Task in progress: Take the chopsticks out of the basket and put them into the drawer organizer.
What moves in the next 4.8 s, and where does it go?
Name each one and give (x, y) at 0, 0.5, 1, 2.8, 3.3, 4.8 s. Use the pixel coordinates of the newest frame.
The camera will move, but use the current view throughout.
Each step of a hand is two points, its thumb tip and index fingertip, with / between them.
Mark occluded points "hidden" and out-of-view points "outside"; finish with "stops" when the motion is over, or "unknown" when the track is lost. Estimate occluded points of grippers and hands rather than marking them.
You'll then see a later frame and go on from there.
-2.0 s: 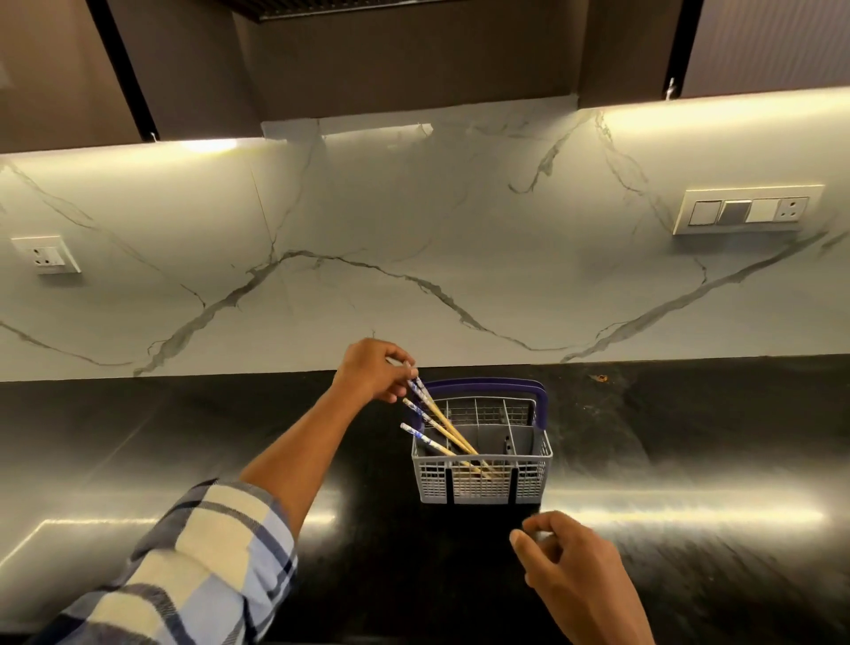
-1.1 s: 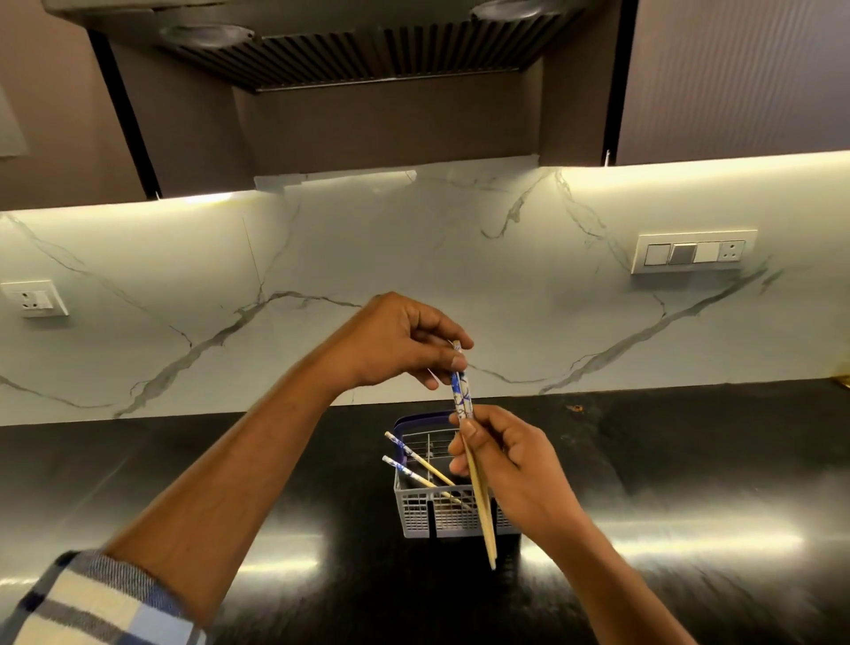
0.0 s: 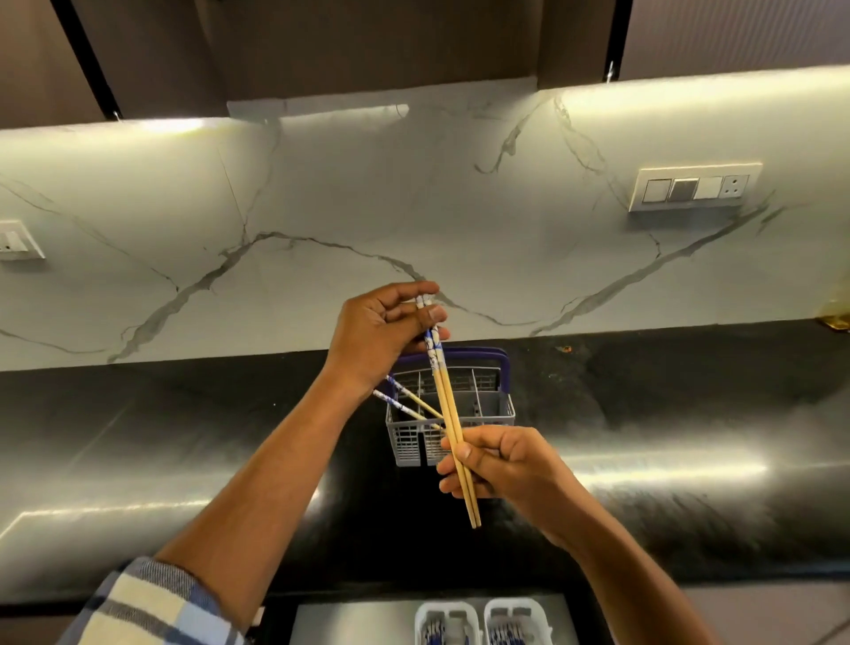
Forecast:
pair of wooden chopsticks with blue-white tops: (449, 410) (447, 453) (465, 644) outside hidden hidden
left hand: (437, 314)/(438, 286) (443, 361)/(445, 335) (460, 554)/(459, 525) (400, 532)/(398, 537) stops
right hand: (460, 447)/(442, 451) (459, 494)/(442, 495) (466, 641)/(452, 639) outside outside outside

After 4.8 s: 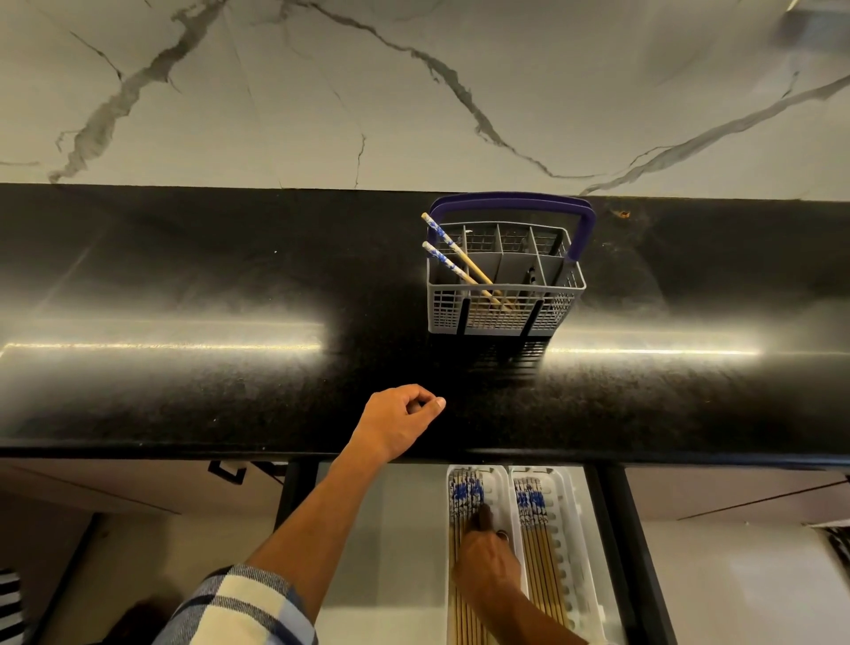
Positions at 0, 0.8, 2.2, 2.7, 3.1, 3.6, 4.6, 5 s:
wooden chopstick with blue-white top: (465, 258) (465, 258) (465, 258) (465, 258) (460, 257) (450, 262) (617, 99) (642, 111)
wooden chopstick with blue-white top: (464, 275) (464, 275) (464, 275) (464, 275) (461, 272) (454, 257) (655, 90) (682, 113)
left hand: (440, 400)/(438, 408) (438, 399)/(437, 406) (438, 400)/(437, 406) (436, 365)/(433, 375) (449, 248)/(453, 260) (442, 233)/(457, 238) outside (726, 96)/(761, 68)
right hand: (461, 554)/(461, 551) (464, 562)/(458, 560) (465, 558)/(461, 543) (452, 473)/(444, 442) (486, 244)/(473, 226) (468, 255)/(460, 263) (682, 98)/(670, 105) (738, 121)/(718, 119)

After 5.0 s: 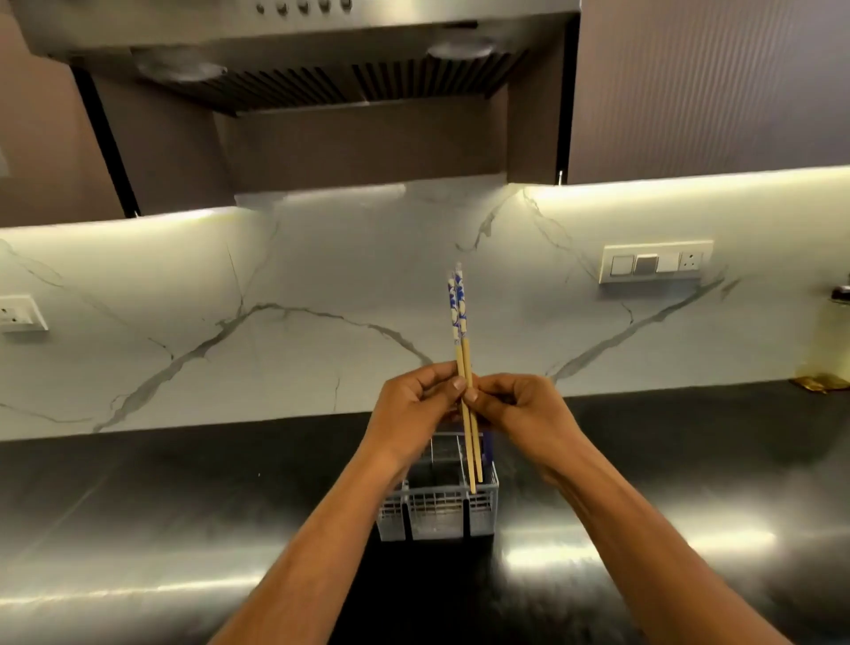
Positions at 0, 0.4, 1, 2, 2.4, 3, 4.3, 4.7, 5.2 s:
wooden chopstick with blue-white top: (469, 372) (506, 462) outside hidden hidden hidden hidden hidden hidden
wooden chopstick with blue-white top: (462, 384) (429, 472) outside hidden hidden hidden hidden hidden hidden
left hand: (462, 383)/(474, 370) (426, 494)/(436, 481) outside outside outside outside outside outside outside
right hand: (467, 395)/(456, 395) (509, 508)/(502, 512) outside outside outside outside outside outside outside

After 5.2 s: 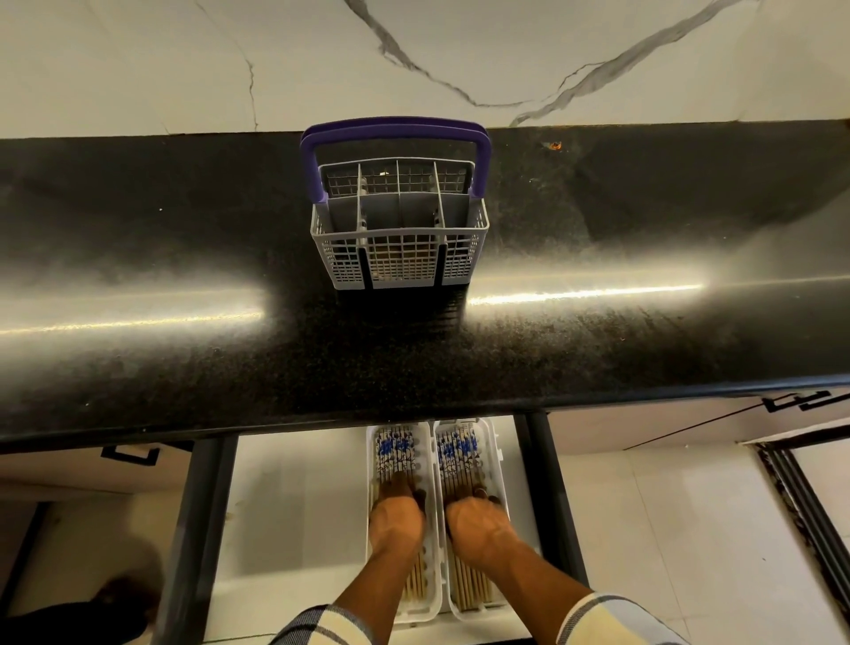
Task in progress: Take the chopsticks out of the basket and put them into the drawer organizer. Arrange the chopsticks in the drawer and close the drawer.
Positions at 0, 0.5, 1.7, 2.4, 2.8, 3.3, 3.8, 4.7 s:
kitchen drawer with white interior and black frame: (377, 536) (377, 536) (377, 536) (377, 536) (377, 536) (377, 536) (380, 532) (363, 440)
left hand: (404, 488)/(408, 492) (407, 487)/(407, 493) (407, 494)/(407, 488) (405, 495)/(401, 486) (399, 486)/(402, 484) (398, 477)/(405, 493) outside/(375, 637) (334, 477)/(342, 416)
right hand: (457, 532)/(454, 526) (457, 526)/(456, 522) (450, 533)/(448, 500) (452, 527)/(449, 518) (448, 520)/(444, 506) (443, 515)/(442, 483) outside/(528, 639) (530, 461)/(533, 405)

